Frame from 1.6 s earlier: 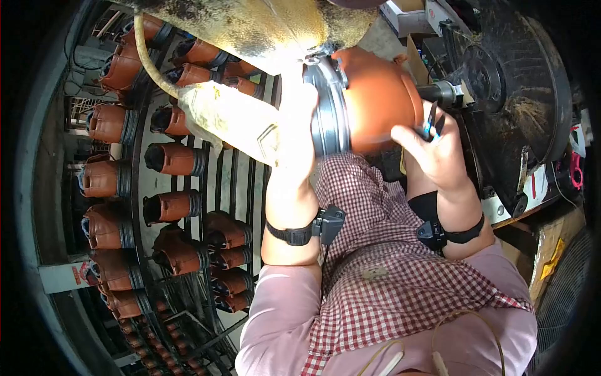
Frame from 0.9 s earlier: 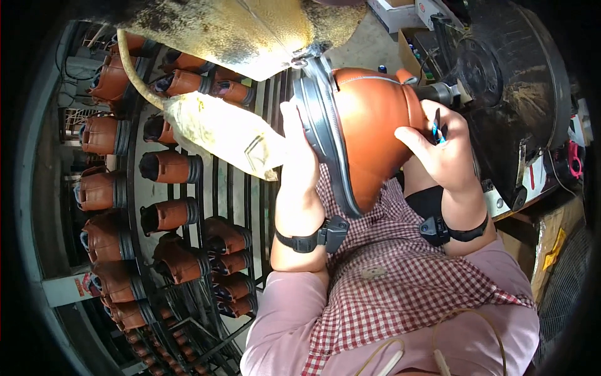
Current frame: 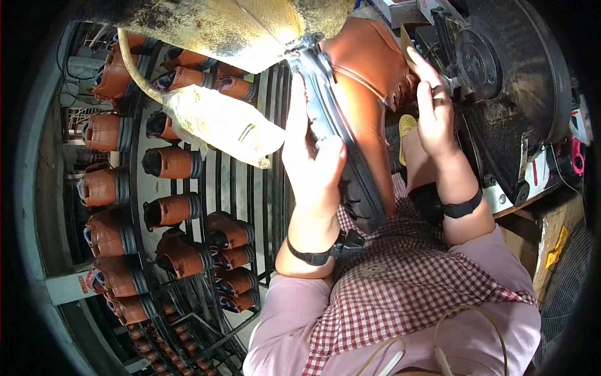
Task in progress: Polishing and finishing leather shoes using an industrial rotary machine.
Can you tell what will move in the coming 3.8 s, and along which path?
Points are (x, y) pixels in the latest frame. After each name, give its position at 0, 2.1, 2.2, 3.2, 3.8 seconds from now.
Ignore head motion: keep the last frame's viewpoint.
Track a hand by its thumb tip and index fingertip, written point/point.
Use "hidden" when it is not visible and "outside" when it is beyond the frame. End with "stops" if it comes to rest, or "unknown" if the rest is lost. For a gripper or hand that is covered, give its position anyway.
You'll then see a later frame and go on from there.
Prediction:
brown leather shoe: (357, 122) (376, 146) (378, 146) (360, 115) (354, 90)
blue-handled thread snips: hidden hidden hidden (443, 153) (458, 144)
left hand: (338, 129)/(292, 77) (365, 180)/(318, 120) (366, 189)/(320, 127) (314, 105)/(286, 67) (298, 70)/(305, 49)
right hand: (421, 79)/(408, 53) (422, 131)/(404, 98) (422, 130)/(404, 97) (428, 129)/(403, 99) (451, 130)/(438, 123)

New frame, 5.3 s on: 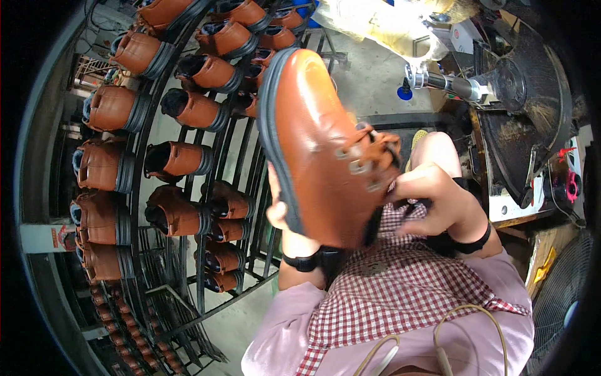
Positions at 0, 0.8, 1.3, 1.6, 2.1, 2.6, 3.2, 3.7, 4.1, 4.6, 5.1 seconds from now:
brown leather shoe: (324, 155) (353, 203) (340, 205) (326, 202) (302, 184) (245, 171) (237, 168) stops
brown leather shoe: (245, 103) (245, 103) (245, 103) (245, 103) (245, 103) (245, 103) (256, 108) (389, 150) (344, 91) (444, 69) (445, 69)
blue-handled thread snips: hidden (417, 138) (398, 136) (369, 135) (343, 130) (387, 136) (395, 144) (430, 143) (473, 96) (466, 115) (474, 111)
left hand: (281, 204)/(302, 147) (277, 219)/(310, 206) (324, 210)/(350, 204) (322, 210)/(340, 202) (323, 208)/(322, 197) (249, 184)/(261, 172) (270, 105)/(267, 111) (368, 139)/(349, 112) (337, 132)/(291, 103) (399, 60)/(395, 38) (391, 49)/(389, 35)
right hand: (401, 227)/(394, 204) (381, 151)/(378, 111) (372, 142)/(375, 128) (344, 146)/(349, 131) (323, 151)/(325, 123) (371, 149)/(371, 137) (378, 151)/(382, 151) (412, 155)/(409, 151) (456, 82)/(446, 90) (438, 113)/(440, 107) (441, 102)/(449, 105)

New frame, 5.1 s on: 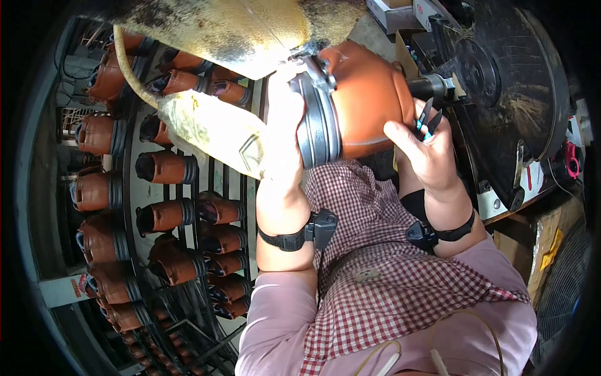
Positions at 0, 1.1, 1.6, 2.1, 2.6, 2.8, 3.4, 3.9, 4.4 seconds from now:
brown leather shoe: (355, 103) (366, 161) (358, 124) (354, 101) (352, 96) (358, 113) (384, 178) (384, 174) (355, 141)
blue-handled thread snips: (426, 122) (436, 100) hidden hidden hidden hidden (430, 167) hidden hidden
left hand: (290, 96)/(295, 68) (368, 241)/(311, 160) (337, 172)/(302, 97) (324, 140)/(321, 107) (294, 77)/(317, 58) (291, 71)/(310, 61) (347, 149)/(307, 95) (357, 212)/(329, 136) (315, 141)/(290, 88)
right hand: (381, 125)/(392, 124) (401, 90)/(407, 104) (421, 91)/(409, 73) (388, 77)/(375, 50) (395, 80)/(389, 64) (406, 111)/(402, 95) (420, 153)/(404, 119) (432, 131)/(404, 113) (419, 139)/(394, 110)

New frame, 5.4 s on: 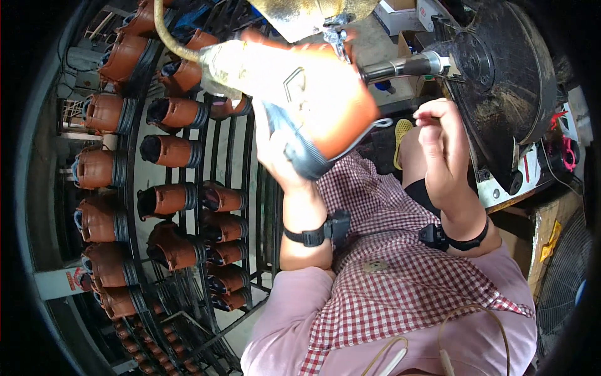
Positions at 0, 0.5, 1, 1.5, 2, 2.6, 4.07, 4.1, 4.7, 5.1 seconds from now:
brown leather shoe: (315, 105) (278, 136) (276, 180) (315, 203) (251, 159) hidden hidden hidden hidden hidden
brown leather shoe: (230, 105) (230, 105) (230, 105) (230, 105) (230, 105) (230, 105) (314, 185) (315, 182) (331, 102) (364, 90)
blue-handled thread snips: hidden (374, 145) (355, 134) (341, 126) (368, 137) (396, 144) (406, 186) (404, 185) (412, 87) (424, 113)
left hand: (275, 127)/(267, 92) (253, 179)/(247, 137) (266, 232)/(270, 193) (287, 220)/(312, 210) (254, 179)/(273, 163) (247, 91)/(225, 95) (315, 242)/(320, 203) (309, 239)/(315, 198) (280, 106)/(289, 92) (319, 80)/(318, 56)
right hand: (419, 127)/(420, 117) (344, 143)/(350, 131) (354, 256)/(338, 227) (308, 147)/(315, 130) (349, 146)/(356, 124) (385, 152)/(382, 152) (377, 190)/(385, 178) (375, 191)/(383, 178) (396, 60)/(388, 73) (384, 127)/(394, 117)

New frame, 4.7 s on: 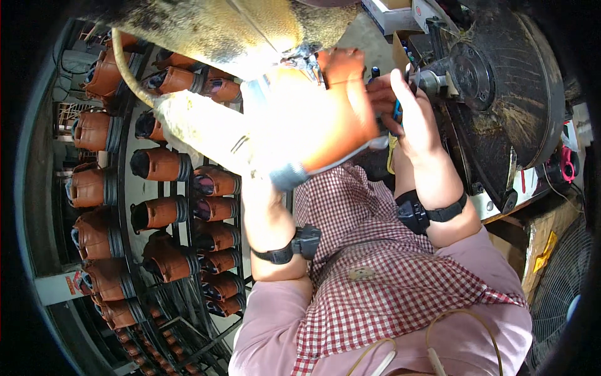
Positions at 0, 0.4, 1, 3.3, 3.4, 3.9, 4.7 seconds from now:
brown leather shoe: (315, 118) (348, 107) (349, 101) (347, 102) (349, 102) (338, 127) (341, 126)
blue-handled thread snips: (400, 103) (412, 135) (417, 122) hidden hidden (373, 143) (435, 122)
left hand: (256, 132)/(268, 111) (293, 106)/(295, 74) (283, 82)/(297, 62) (313, 114)/(309, 77) (319, 125)/(305, 80) (362, 190)/(306, 124) (359, 194)/(311, 130)
right hand: (383, 74)/(374, 87) (368, 151)/(379, 138) (373, 126)/(380, 117) (394, 82)/(391, 50) (387, 93)/(381, 62) (360, 59)/(381, 94) (420, 89)/(409, 127)

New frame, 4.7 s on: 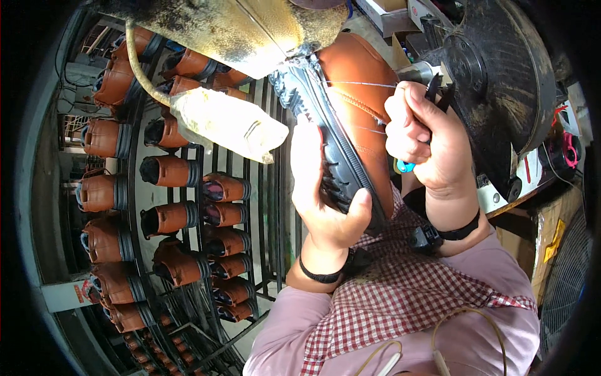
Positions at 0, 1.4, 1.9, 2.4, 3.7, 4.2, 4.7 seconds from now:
brown leather shoe: (343, 127) (345, 129) (347, 117) (342, 104) (364, 151) (368, 148) (350, 124)
blue-handled thread snips: (427, 113) (424, 87) hidden hidden hidden hidden hidden
left hand: (363, 188)/(314, 131) (358, 203)/(284, 134) (360, 181)/(296, 116) (328, 139)/(292, 82) (293, 96)/(294, 74) (340, 189)/(314, 133) (305, 115)/(286, 80)
right hand: (411, 84)/(404, 120) (384, 86)/(391, 63) (388, 95)/(379, 64) (383, 87)/(374, 59) (411, 142)/(401, 110) (420, 133)/(400, 109) (413, 137)/(393, 108)

